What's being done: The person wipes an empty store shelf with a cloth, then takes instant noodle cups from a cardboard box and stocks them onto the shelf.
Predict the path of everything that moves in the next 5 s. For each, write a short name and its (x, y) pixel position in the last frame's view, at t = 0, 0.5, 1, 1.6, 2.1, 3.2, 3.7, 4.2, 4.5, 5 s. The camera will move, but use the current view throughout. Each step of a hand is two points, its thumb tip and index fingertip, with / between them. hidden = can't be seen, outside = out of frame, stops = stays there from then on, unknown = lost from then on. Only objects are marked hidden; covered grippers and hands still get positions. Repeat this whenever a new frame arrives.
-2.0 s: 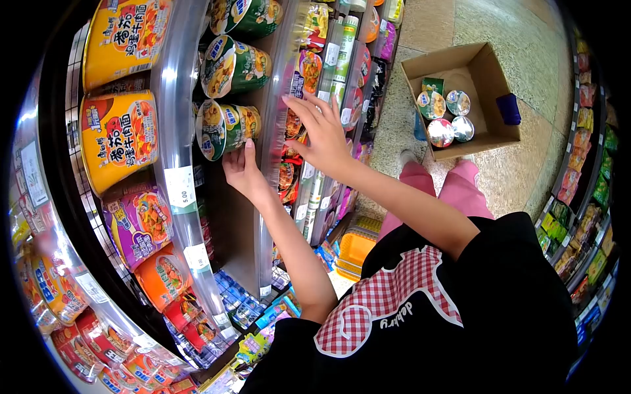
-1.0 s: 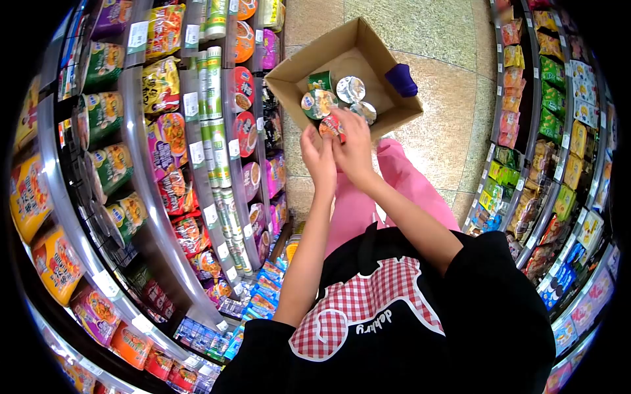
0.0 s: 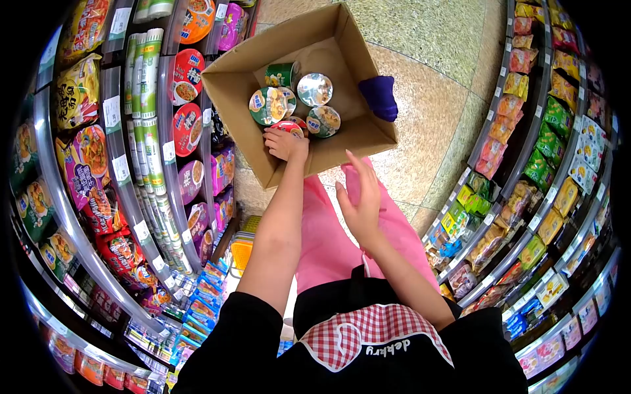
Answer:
red instant noodle cup: (287, 132) (288, 136) (270, 159) (131, 362) (151, 393) (143, 348) (139, 339) (145, 338) (146, 338) (150, 336)
left hand: (305, 140)/(263, 129) (309, 141)/(265, 135) (293, 175)/(241, 163) (142, 391)/(100, 366) outside (163, 361)/(159, 369) (161, 353)/(158, 361) (175, 355)/(173, 363) (176, 357)/(175, 365) (169, 356)/(167, 364)
right hand: (341, 185)/(349, 155) (340, 189)/(348, 157) (305, 215)/(298, 178) (172, 375)/(115, 379) (177, 392)/(133, 381) (154, 353)/(135, 347) (152, 344)/(132, 339) (158, 351)/(139, 345) (161, 352)/(140, 346) (159, 358)/(139, 351)

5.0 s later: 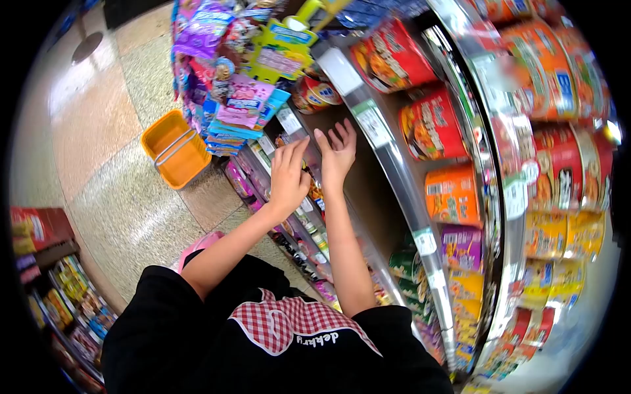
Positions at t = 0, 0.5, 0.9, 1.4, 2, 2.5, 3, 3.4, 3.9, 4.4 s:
red instant noodle cup: hidden hidden hidden (279, 304) (255, 285) (254, 286) (265, 301) (313, 337) (374, 357) (402, 345)
left hand: (302, 172)/(306, 139) (343, 267)/(361, 257) (320, 315)/(333, 314) (275, 308)/(275, 303) (259, 286)/(257, 278) (261, 290)/(262, 281) (267, 300)/(266, 293) (307, 333)/(331, 331) (364, 364)/(400, 344) (407, 349)/(426, 314)
right hand: (315, 132)/(346, 121) (355, 266)/(369, 259) (331, 327)/(340, 326) (284, 325)/(284, 323) (260, 290)/(258, 291) (255, 290)/(253, 287) (267, 310)/(268, 305) (304, 347)/(310, 340) (374, 374)/(381, 360) (400, 372)/(425, 347)

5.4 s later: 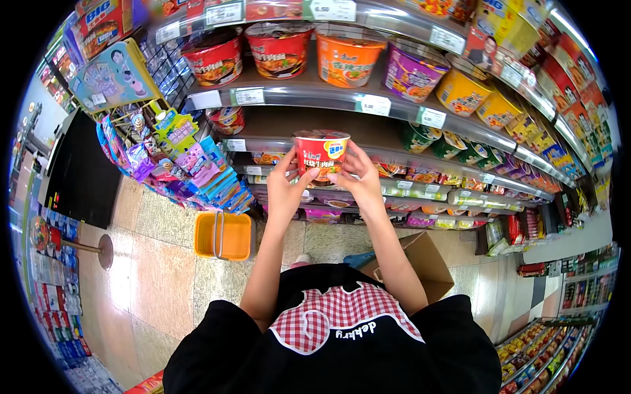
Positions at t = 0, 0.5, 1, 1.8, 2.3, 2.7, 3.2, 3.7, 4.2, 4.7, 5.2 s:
red instant noodle cup: (321, 156) (285, 122) (271, 118) (264, 119) stops
green instant noodle cup: (392, 262) (392, 262) (392, 262) (392, 262) (392, 262) (392, 262) (392, 262) (392, 262) (393, 261) (413, 266) (478, 259)
left hand: (316, 170)/(298, 147) (279, 137)/(264, 117) (267, 126)/(250, 111) (259, 139)/(244, 120) (283, 150)/(265, 125) (370, 185)/(374, 165) (415, 274)/(420, 263) (399, 272)/(392, 270) (390, 267)/(388, 264) (404, 277)/(407, 264) (464, 272)/(469, 246)
right hand: (327, 176)/(347, 141) (293, 143)/(305, 110) (284, 135)/(289, 103) (273, 135)/(279, 108) (299, 147)/(312, 113) (380, 200)/(393, 175) (426, 281)/(438, 270) (412, 282)/(418, 277) (395, 269)/(402, 262) (416, 279)/(424, 268) (474, 298)/(494, 270)

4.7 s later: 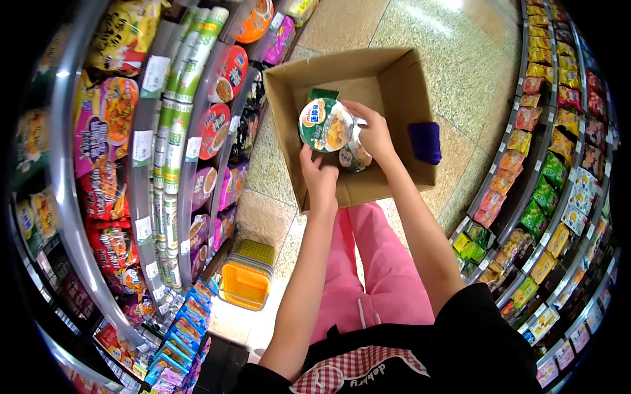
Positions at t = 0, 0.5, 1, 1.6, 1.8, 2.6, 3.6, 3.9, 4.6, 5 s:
green instant noodle cup: (326, 125) hidden hidden (100, 369) (79, 342) (54, 281) (50, 255) (51, 262) stops
left hand: (334, 170)/(314, 141) outside/(116, 381) unknown

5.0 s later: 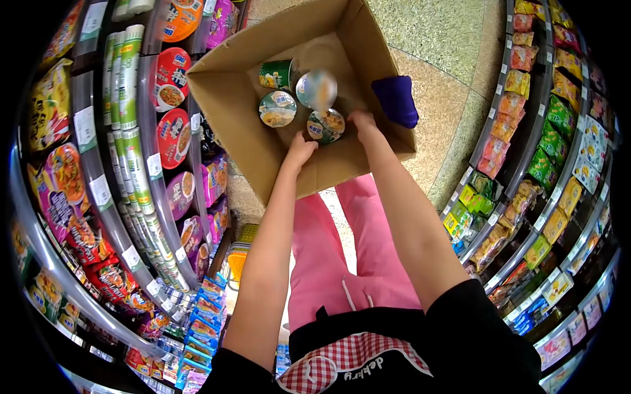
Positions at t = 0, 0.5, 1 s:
green instant noodle cup: (325, 125) (326, 125) (318, 136)
left hand: (316, 143)/(301, 130) (323, 136)/(322, 135) (310, 146)/(306, 141)
right hand: (344, 117)/(349, 114) (332, 123)/(335, 119) (325, 133)/(324, 126)

